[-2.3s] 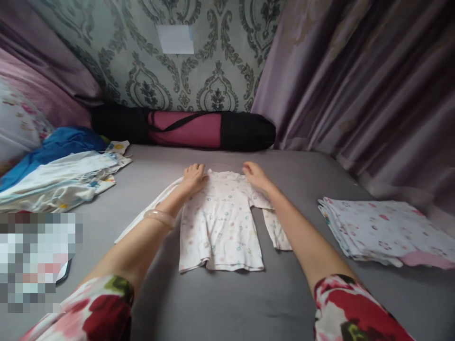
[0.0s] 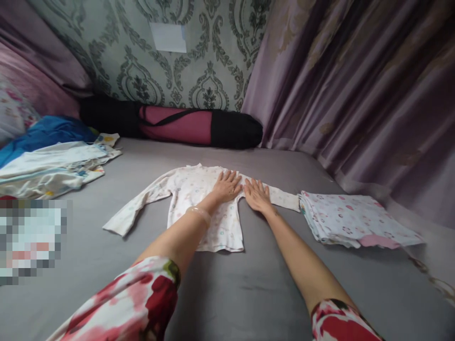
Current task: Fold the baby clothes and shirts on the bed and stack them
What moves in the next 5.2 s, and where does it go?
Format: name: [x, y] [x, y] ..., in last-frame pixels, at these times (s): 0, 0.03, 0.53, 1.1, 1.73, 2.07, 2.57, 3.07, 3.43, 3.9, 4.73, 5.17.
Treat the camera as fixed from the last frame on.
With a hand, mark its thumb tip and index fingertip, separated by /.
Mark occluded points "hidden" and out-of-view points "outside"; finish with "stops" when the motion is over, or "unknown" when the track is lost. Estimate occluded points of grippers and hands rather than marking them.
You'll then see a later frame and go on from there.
left hand: [240, 186]/[240, 177] [241, 186]/[240, 176] [237, 187]/[237, 177] [156, 198]/[153, 188] [132, 214]/[123, 215] [107, 182]/[103, 187] [107, 185]/[105, 184] [178, 174]/[180, 169] [156, 184]/[153, 177] [119, 186]/[115, 180] [171, 234]/[160, 243] [171, 238]/[159, 250]
right hand: [244, 185]/[245, 179] [246, 186]/[247, 179] [269, 192]/[271, 186] [227, 186]/[231, 176] [181, 180]/[179, 172] [174, 178]/[177, 170] [169, 180]/[176, 170] [172, 187]/[175, 172] [170, 180]/[176, 171] [171, 180]/[176, 171] [241, 229]/[249, 241] [237, 238]/[243, 246]

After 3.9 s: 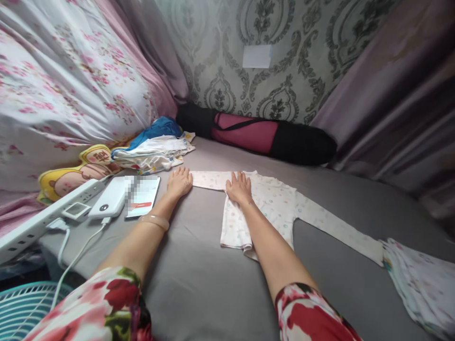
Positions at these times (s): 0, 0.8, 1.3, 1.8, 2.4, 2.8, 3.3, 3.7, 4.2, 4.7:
white patterned long-sleeve baby shirt: [260, 210] [258, 214] [258, 216] [256, 217] [263, 219] [259, 216] stops
left hand: [190, 175]/[187, 169] [226, 231]/[214, 235] [226, 235]/[214, 241] [209, 222]/[211, 216] [295, 283]/[291, 278] [302, 282]/[294, 280] [305, 280]/[301, 284] [311, 298]/[302, 297] outside [229, 189]/[224, 196]
right hand: [229, 181]/[233, 173] [296, 255]/[303, 272] [291, 263]/[297, 275] [299, 265]/[293, 262] [303, 221]/[296, 218] [305, 219]/[297, 219] [304, 218]/[299, 219] [280, 204]/[277, 195] [268, 232]/[269, 214] [273, 291]/[263, 266]

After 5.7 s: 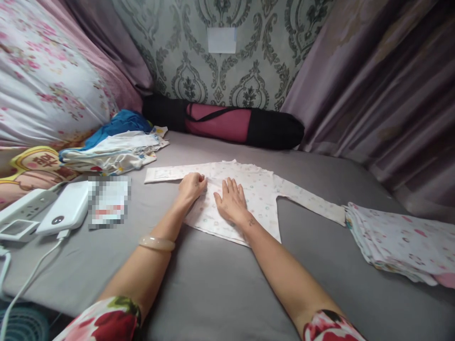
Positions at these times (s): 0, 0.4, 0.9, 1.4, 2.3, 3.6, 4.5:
left hand: [205, 181]/[203, 184] [200, 178]/[200, 179] [200, 184]/[195, 191] [201, 201]/[197, 201] [220, 186]/[223, 185] [224, 232]/[233, 227] [237, 172]/[234, 164]
right hand: [216, 193]/[224, 181] [191, 214]/[201, 194] [171, 244]/[161, 244] [215, 198]/[221, 185] [223, 212]/[214, 204] [245, 260]/[230, 254] [243, 174]/[249, 167]

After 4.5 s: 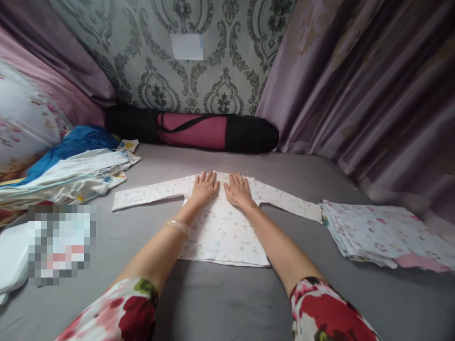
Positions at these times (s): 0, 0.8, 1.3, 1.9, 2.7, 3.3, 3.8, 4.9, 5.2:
left hand: [218, 183]/[215, 173] [223, 183]/[223, 176] [226, 187]/[225, 177] [227, 187]/[224, 177] [250, 192]/[254, 186] [260, 203]/[259, 186] [255, 197]/[256, 180] [210, 179]/[210, 179] [206, 180]/[204, 175]
right hand: [225, 184]/[230, 175] [229, 184]/[230, 174] [256, 179]/[254, 175] [310, 207]/[304, 204] [306, 193]/[302, 190] [308, 173]/[306, 172] [269, 160]/[267, 158] [235, 179]/[236, 175] [238, 185]/[249, 178]

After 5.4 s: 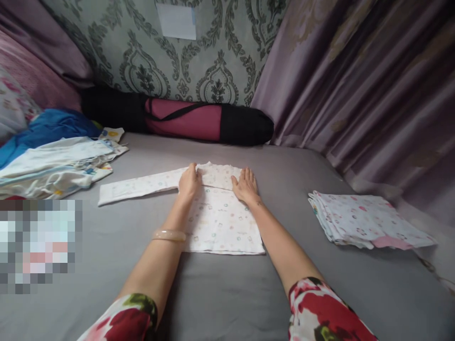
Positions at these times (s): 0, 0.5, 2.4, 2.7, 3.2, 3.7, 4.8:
left hand: [198, 174]/[198, 166] [207, 179]/[208, 176] [155, 168]/[152, 166] [123, 176]/[108, 175] [120, 190]/[105, 186] [116, 158]/[116, 161] [200, 138]/[201, 144]
right hand: [233, 177]/[244, 170] [227, 181]/[232, 171] [196, 177]/[199, 170] [193, 176]/[197, 166] [194, 176]/[198, 167] [188, 181]/[188, 171] [212, 174]/[208, 170]

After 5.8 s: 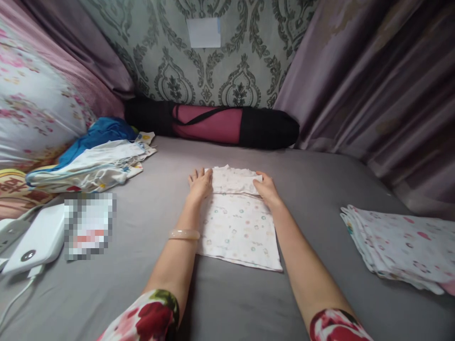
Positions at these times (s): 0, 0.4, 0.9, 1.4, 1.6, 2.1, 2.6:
left hand: [211, 177]/[211, 171] [209, 175]/[208, 169] [232, 182]/[230, 173] [228, 181]/[222, 171] [227, 181]/[219, 172] [221, 178]/[209, 171] [216, 182]/[211, 173]

